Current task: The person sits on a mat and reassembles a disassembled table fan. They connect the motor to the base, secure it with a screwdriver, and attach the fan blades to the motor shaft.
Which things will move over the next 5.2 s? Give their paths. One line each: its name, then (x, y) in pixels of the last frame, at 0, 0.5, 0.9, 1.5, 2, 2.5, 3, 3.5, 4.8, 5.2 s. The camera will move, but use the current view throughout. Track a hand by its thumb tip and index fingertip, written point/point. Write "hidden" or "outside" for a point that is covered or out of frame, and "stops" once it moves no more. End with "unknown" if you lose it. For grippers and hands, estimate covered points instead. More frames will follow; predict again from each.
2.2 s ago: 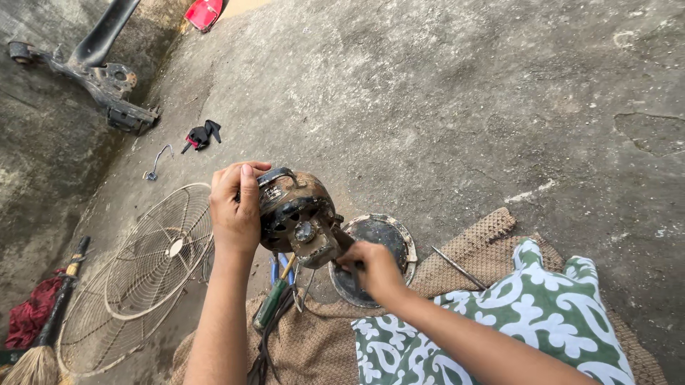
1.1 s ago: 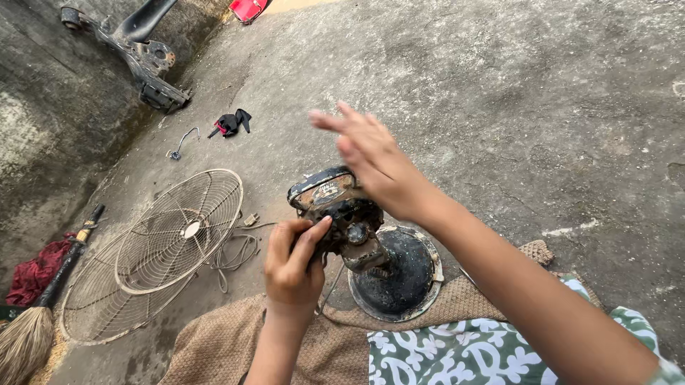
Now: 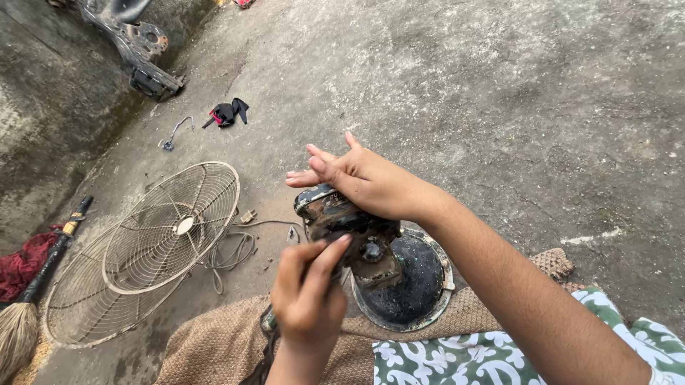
rusty table fan motor on black stand: (351, 225) (346, 222) (345, 227) (346, 228) (345, 226) (342, 222) (339, 228) (343, 214) (326, 206) (300, 230)
dark cleaning rag: (335, 248) (306, 274) (335, 269) (348, 273) (369, 252) (360, 250) (345, 309) (346, 329) (414, 283) (366, 264)
left hand: (334, 258)/(348, 227) (306, 278)/(305, 257) (343, 279)/(342, 262) (339, 289)/(339, 262) (373, 293)/(384, 266) (341, 285)/(365, 253) (347, 316)/(346, 269) (344, 337)/(346, 306) (324, 190)/(292, 193) (295, 204)/(279, 200)
right hand: (314, 165)/(291, 185) (313, 167)/(291, 186) (309, 163)/(291, 189) (312, 167)/(292, 188) (311, 167)/(292, 187) (308, 168)/(291, 182) (308, 169)/(290, 184) (396, 180)/(378, 150) (408, 271)/(410, 253) (370, 271)/(355, 241)

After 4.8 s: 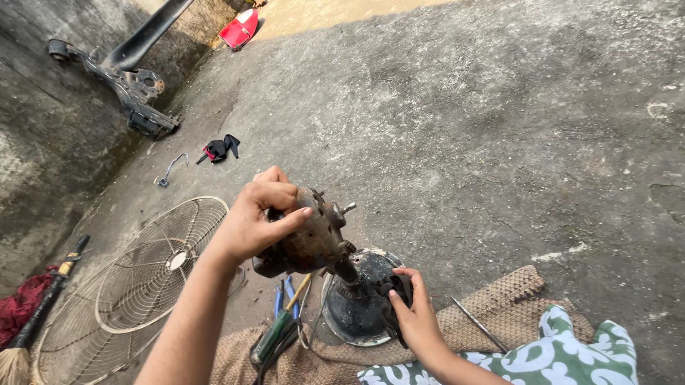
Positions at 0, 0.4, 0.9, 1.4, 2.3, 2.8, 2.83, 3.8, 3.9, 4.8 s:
rusty table fan motor on black stand: (305, 233) (281, 256) (279, 239) (278, 239) (269, 246) (291, 239) (291, 238) (275, 239) (277, 248) (271, 242)
dark cleaning rag: (396, 303) (344, 285) (322, 269) (275, 256) (195, 262) (257, 181) (257, 182) (299, 269) (306, 280) (361, 325)
left hand: (302, 219)/(274, 223) (275, 233)/(261, 230) (225, 199)/(247, 161) (210, 213)/(228, 163) (187, 251)/(198, 235) (262, 183)/(236, 189) (261, 181)/(235, 188) (322, 292)/(330, 268) (319, 302)/(325, 282) (365, 329)/(339, 302)
right hand: (389, 292)/(391, 273) (348, 291)/(333, 264) (333, 273)/(310, 249) (287, 270)/(264, 251) (299, 264)/(274, 239) (289, 285)/(277, 240) (291, 282)/(276, 239) (377, 279)/(378, 263) (380, 274)/(382, 262) (349, 304)/(348, 302)

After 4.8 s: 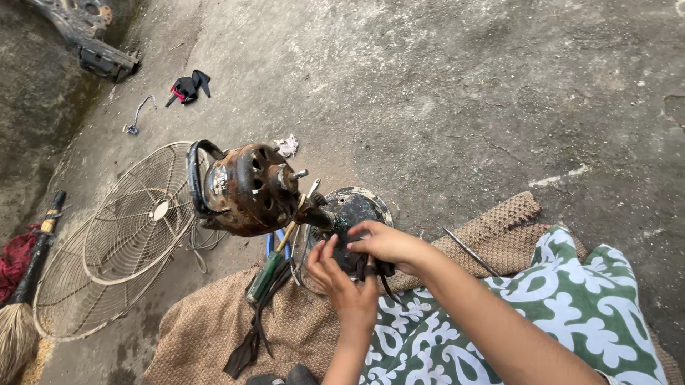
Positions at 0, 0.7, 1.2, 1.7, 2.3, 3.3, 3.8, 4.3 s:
dark cleaning rag: (359, 262) (311, 203) (328, 210) (369, 219) (384, 230) (328, 261) (321, 237) (346, 204)
left hand: (362, 265)/(334, 241) (287, 245)/(277, 227) (290, 250)/(280, 236) (311, 249)/(291, 231) (295, 279)/(283, 253) (329, 259)/(321, 255) (322, 243)/(318, 236) (357, 221)/(350, 202)
right hand: (346, 242)/(345, 241) (310, 214)/(301, 195) (325, 233)/(309, 219) (349, 250)/(359, 221) (362, 226)/(367, 207) (385, 234)/(380, 218) (353, 220)/(344, 206) (359, 202)/(354, 201)

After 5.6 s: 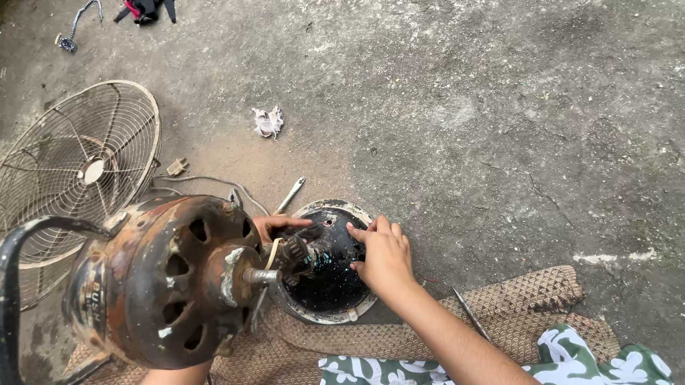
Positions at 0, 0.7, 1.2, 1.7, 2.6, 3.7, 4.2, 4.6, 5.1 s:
rusty table fan motor on black stand: (171, 278) (177, 272) (198, 281) stops
dark cleaning rag: (287, 233) hidden hidden (289, 330) (288, 323) (229, 266) (243, 297) (334, 220) (283, 274)
left hand: (300, 250)/(302, 238) (277, 287)/(267, 270) (275, 278)/(273, 268) (290, 335)/(282, 324) (296, 327)/(283, 318) (228, 258)/(233, 243) (276, 226)/(279, 209) (311, 222)/(310, 200) (283, 258)/(271, 236)
right hand: (354, 271)/(350, 229) (356, 267)/(353, 226) (332, 285)/(324, 281) (338, 293)/(327, 281) (322, 280)/(311, 281) (268, 352)/(270, 356) (231, 333)/(241, 347) (245, 328)/(243, 328) (247, 331)/(249, 331)

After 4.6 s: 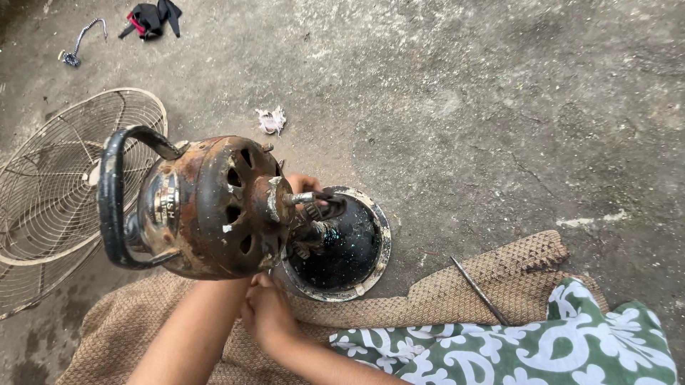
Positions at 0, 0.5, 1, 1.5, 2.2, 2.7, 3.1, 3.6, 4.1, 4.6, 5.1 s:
rusty table fan motor on black stand: (217, 206) (217, 206) (217, 206) (217, 206) (217, 206) (217, 206) (217, 206) (217, 206) (217, 206) (217, 206) (237, 241)
dark cleaning rag: (326, 205) (278, 256) (249, 244) (246, 270) (14, 353) outside outside outside (183, 371) (154, 321) (191, 268)
left hand: (305, 207)/(304, 187) (278, 240)/(267, 218) (233, 236)/(232, 229) (212, 183)/(204, 172) outside outside outside outside outside/(155, 355) (163, 314)/(132, 304) (199, 285)/(183, 263)
right hand: (242, 302)/(241, 303) (244, 308)/(246, 309) (257, 313)/(265, 308) (299, 289)/(305, 279) (334, 243)/(333, 224) outside/(218, 331) (453, 351)/(399, 289) (197, 343)/(208, 341) (102, 374)/(175, 291) (40, 256)/(3, 170) (162, 155)/(145, 146)

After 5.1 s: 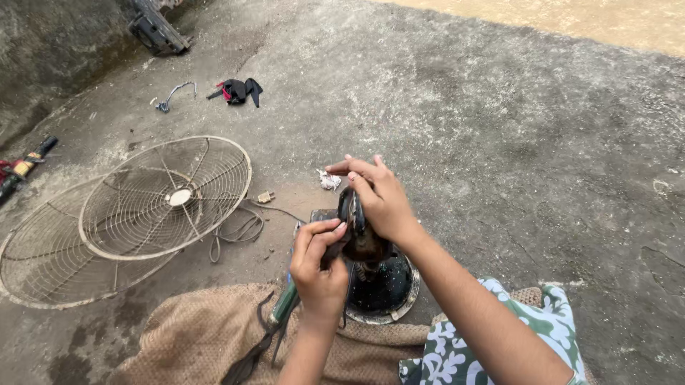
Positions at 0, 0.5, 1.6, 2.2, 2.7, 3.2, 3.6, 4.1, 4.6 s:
rusty table fan motor on black stand: (364, 233) (332, 223) (357, 189) stops
dark cleaning rag: (336, 244) (323, 263) (351, 269) (333, 245) (303, 281) (184, 335) (215, 325) (216, 339) hidden
left hand: (333, 258)/(339, 238) (341, 255)/(312, 232) (356, 270)/(350, 262) (344, 249)/(338, 243) (301, 288)/(301, 278) (192, 323)/(180, 321) (227, 318)/(207, 307) (216, 293)/(218, 277) outside
right hand: (350, 172)/(332, 166) (349, 157)/(339, 160) (404, 219)/(411, 207) (391, 225)/(396, 227) (392, 256)/(398, 255) (376, 292)/(379, 284) (377, 295)/(377, 288) (404, 331)/(404, 307) outside

